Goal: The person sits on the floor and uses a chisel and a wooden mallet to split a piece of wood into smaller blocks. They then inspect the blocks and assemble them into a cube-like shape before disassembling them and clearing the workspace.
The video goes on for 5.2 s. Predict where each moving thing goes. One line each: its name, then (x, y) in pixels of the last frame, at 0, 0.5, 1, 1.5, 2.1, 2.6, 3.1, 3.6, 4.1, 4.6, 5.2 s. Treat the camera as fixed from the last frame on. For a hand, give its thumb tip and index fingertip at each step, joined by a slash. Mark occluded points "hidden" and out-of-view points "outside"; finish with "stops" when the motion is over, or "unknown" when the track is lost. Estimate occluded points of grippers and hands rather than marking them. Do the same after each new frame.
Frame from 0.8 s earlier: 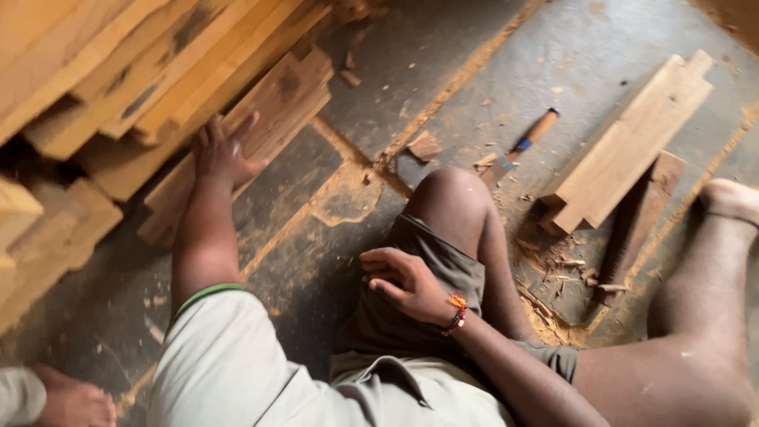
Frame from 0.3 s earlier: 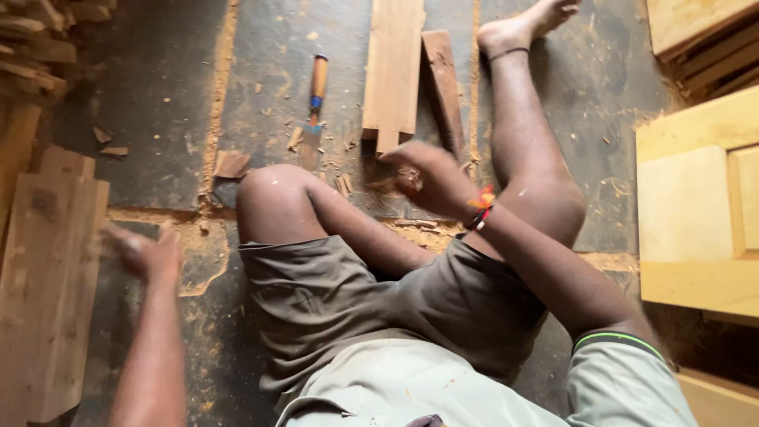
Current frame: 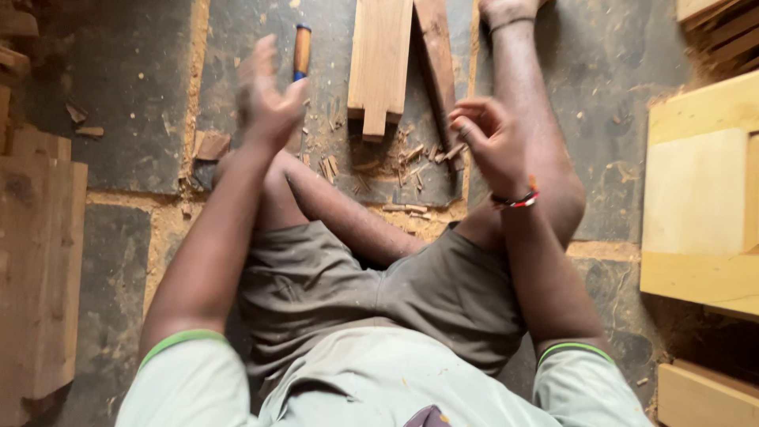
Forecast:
light wooden block with tenon ends: (382, 47) (383, 42) (389, 14) (391, 132) (382, 146) (287, 172) (73, 265) (0, 273) (5, 253) (14, 261) (7, 273)
left hand: (299, 90)/(269, 47) (411, 86)/(357, 36) (416, 87)/(359, 39) (384, 172)/(400, 157) (375, 123)/(395, 120) (244, 169)/(276, 149) (65, 248)/outside (53, 307)/outside (32, 294)/outside (41, 306)/outside (277, 101)/(268, 74)
right hand: (456, 120)/(457, 105) (445, 190)/(441, 161) (438, 139)/(442, 114) (423, 179)/(405, 177) (418, 180)/(406, 165) (440, 136)/(432, 133) (435, 137)/(424, 136) (454, 115)/(450, 106) (430, 121)/(429, 110) (410, 151)/(407, 115) (434, 121)/(457, 89)

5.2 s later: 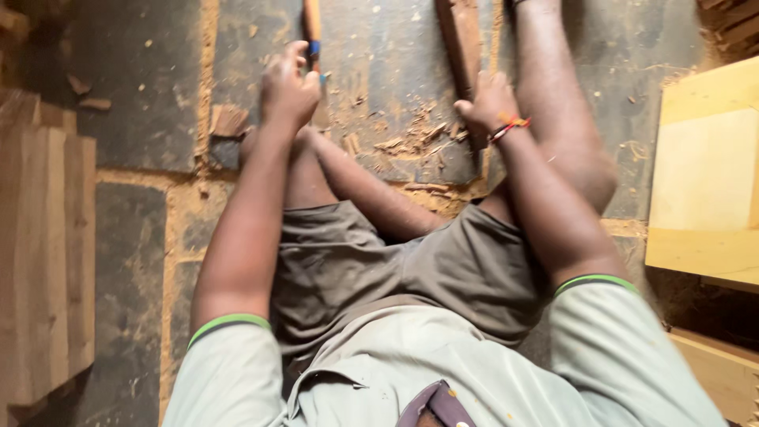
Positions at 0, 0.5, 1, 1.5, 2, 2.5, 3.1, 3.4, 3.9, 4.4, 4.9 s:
chisel with wooden handle and blue band: (313, 50) (310, 49) (359, 50) (243, 102) (102, 165) outside hidden hidden hidden hidden hidden
dark tapered wooden mallet: (460, 53) (458, 45) (448, 32) (327, 59) (127, 135) outside outside outside (1, 206) outside outside
left hand: (304, 75)/(294, 46) (321, 68)/(297, 50) (380, 51)/(372, 52) (314, 42)/(341, 38) (127, 128)/(84, 71) (16, 233)/outside (17, 220)/outside (40, 220)/outside (31, 224)/(4, 240) unknown
right hand: (458, 100)/(483, 67) (460, 111)/(480, 101) (434, 91)/(440, 95) (377, 147)/(384, 104) (424, 125)/(426, 92) (430, 134)/(426, 110) (419, 150)/(418, 125) (419, 151)/(418, 128) (431, 141)/(435, 119) (419, 147)/(418, 122) (439, 142)/(443, 121)

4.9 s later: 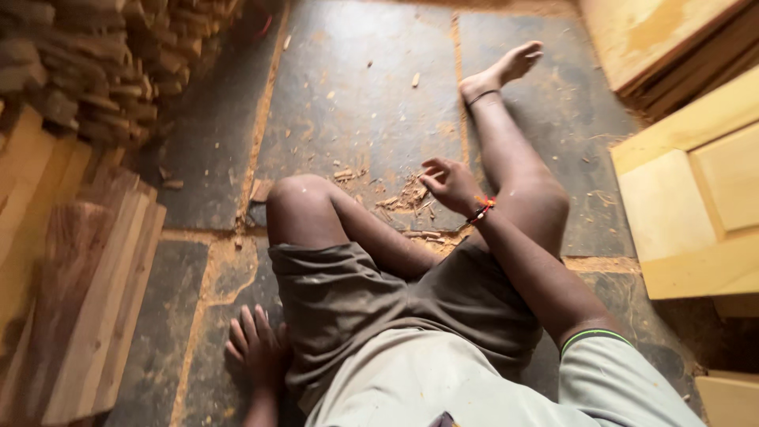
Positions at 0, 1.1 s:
right hand: (420, 180)/(422, 168) (317, 75)/(314, 71)

